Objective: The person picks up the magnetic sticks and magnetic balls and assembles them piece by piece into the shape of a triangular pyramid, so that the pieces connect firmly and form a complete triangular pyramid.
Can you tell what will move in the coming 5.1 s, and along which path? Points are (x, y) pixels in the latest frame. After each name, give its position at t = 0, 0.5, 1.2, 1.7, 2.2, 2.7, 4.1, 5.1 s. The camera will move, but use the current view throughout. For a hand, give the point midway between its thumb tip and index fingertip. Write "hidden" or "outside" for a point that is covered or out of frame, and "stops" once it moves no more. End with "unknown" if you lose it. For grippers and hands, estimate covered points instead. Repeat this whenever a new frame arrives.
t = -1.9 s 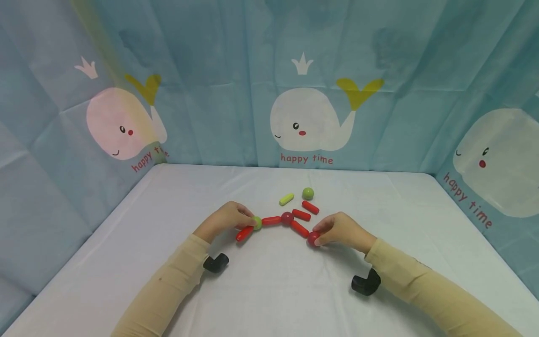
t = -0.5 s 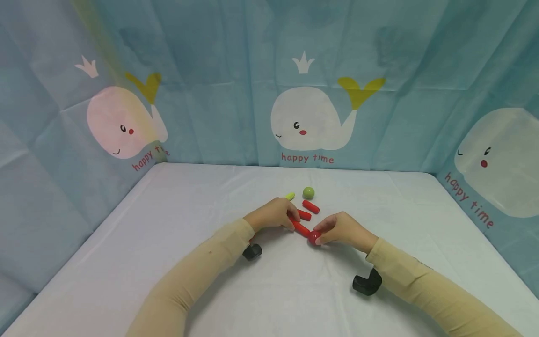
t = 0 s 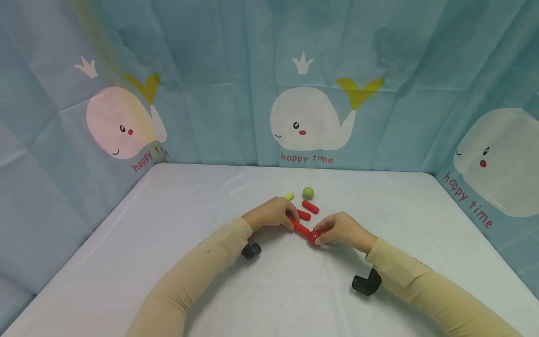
green magnetic ball: hidden (255, 226) (256, 226) (257, 229) (259, 232) (259, 234) (259, 236) (266, 236)
red magnetic stick: hidden (246, 239) (247, 242) (251, 247) (254, 250) (256, 252) (266, 251) (279, 245)
left hand: (291, 228) (272, 215) (246, 233) (248, 237) (251, 234) (255, 242) (259, 250) (268, 247)

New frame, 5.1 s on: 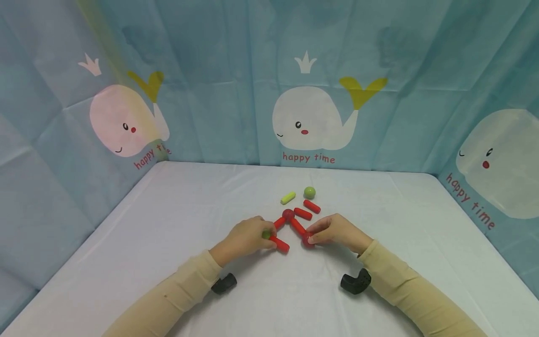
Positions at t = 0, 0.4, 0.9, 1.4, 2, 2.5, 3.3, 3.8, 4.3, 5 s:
yellow-green magnetic stick: (288, 198) (288, 198) (288, 198) (288, 198) (288, 198) (288, 198) (289, 198) (283, 200) (271, 204) (274, 218)
left hand: (269, 246) (272, 245) (273, 246) (274, 246) (270, 240) (268, 236) (283, 196) (274, 204) (264, 207) (267, 222)

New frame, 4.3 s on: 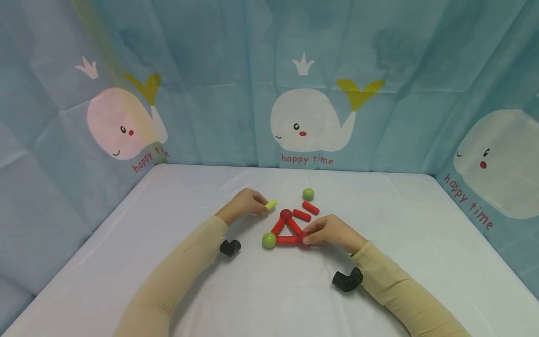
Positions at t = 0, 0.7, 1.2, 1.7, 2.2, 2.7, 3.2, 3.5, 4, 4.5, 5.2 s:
yellow-green magnetic stick: (269, 206) (273, 220) (277, 226) stops
red magnetic stick: (311, 208) (311, 208) (311, 208) (311, 208) (311, 208) (311, 208) (311, 208) (310, 207) (311, 206) (300, 218) (294, 224)
left hand: (262, 209) (265, 224) (271, 230) (272, 231) (266, 239) stops
right hand: (297, 238) (298, 238) (297, 239) (297, 239) (298, 237) (315, 209) (309, 206) (308, 208) (307, 208) (298, 221) (292, 226)

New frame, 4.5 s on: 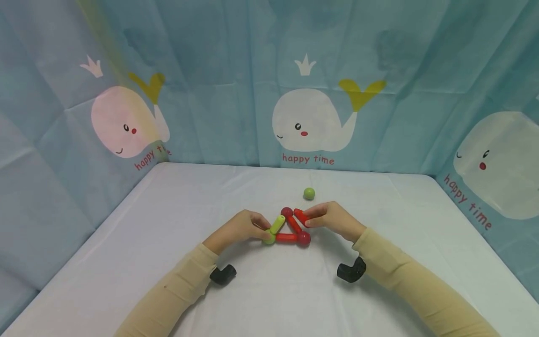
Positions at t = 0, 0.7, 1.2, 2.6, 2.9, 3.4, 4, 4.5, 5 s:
green magnetic ball: (269, 239) (269, 238) (269, 238) (262, 230) (264, 224) (268, 215) (274, 212) (280, 211) (285, 212)
red magnetic ball: (303, 240) (303, 240) (303, 240) (295, 242) (288, 246) (283, 244) (280, 242) stops
red magnetic ball: (286, 213) (286, 213) (286, 213) (288, 212) (295, 216) (301, 219) (304, 221) (308, 224) (309, 227)
red magnetic stick: (286, 238) (286, 238) (286, 238) (278, 235) (275, 235) (275, 229) (277, 227) stops
red magnetic stick: hidden hidden hidden (277, 223) (280, 221) (284, 217) (290, 217) hidden hidden
yellow-green magnetic stick: (277, 225) (276, 224) (277, 224) (271, 220) (271, 218) (274, 213) (278, 210) (284, 209) (289, 211)
red magnetic stick: (302, 217) (295, 223) (295, 224) (290, 225) (289, 230) (285, 228) stops
left hand: (266, 236) (265, 235) (265, 236) (259, 231) (260, 225) (264, 217) (269, 212) (272, 211) (279, 214)
right hand: (299, 220) (293, 225) (293, 226) (298, 214) (300, 211) (296, 205) (292, 211) (294, 214) (295, 217)

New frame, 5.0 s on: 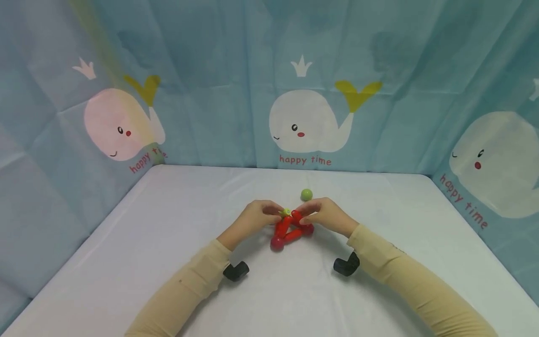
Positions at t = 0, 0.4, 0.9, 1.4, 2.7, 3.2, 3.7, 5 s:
green magnetic ball: (282, 213) hidden hidden hidden (286, 207) (288, 203) (288, 202) (292, 198)
red magnetic ball: (277, 243) (276, 243) (274, 239) (272, 236) (272, 231) (274, 227) (274, 226) (277, 220)
red magnetic stick: (293, 236) (292, 236) (290, 234) (290, 233) (289, 231) (290, 227) (290, 226) (293, 220)
yellow-green magnetic stick: (286, 213) (286, 212) (287, 212) (288, 210) (289, 207) (289, 203) (291, 202) (295, 197)
red magnetic stick: (283, 227) (283, 226) (282, 224) (282, 221) (280, 218) (282, 215) (282, 214) (287, 208)
red magnetic stick: (298, 218) (298, 219) (297, 220) (298, 219) (297, 218) (298, 214) (298, 213) (302, 208)
left hand: (277, 216) (281, 219) (280, 217) (280, 216) (268, 229) (270, 225) (270, 224) (274, 218)
right hand: (292, 218) (290, 218) (289, 220) (289, 220) (298, 227) (309, 192) (302, 193) (292, 188)

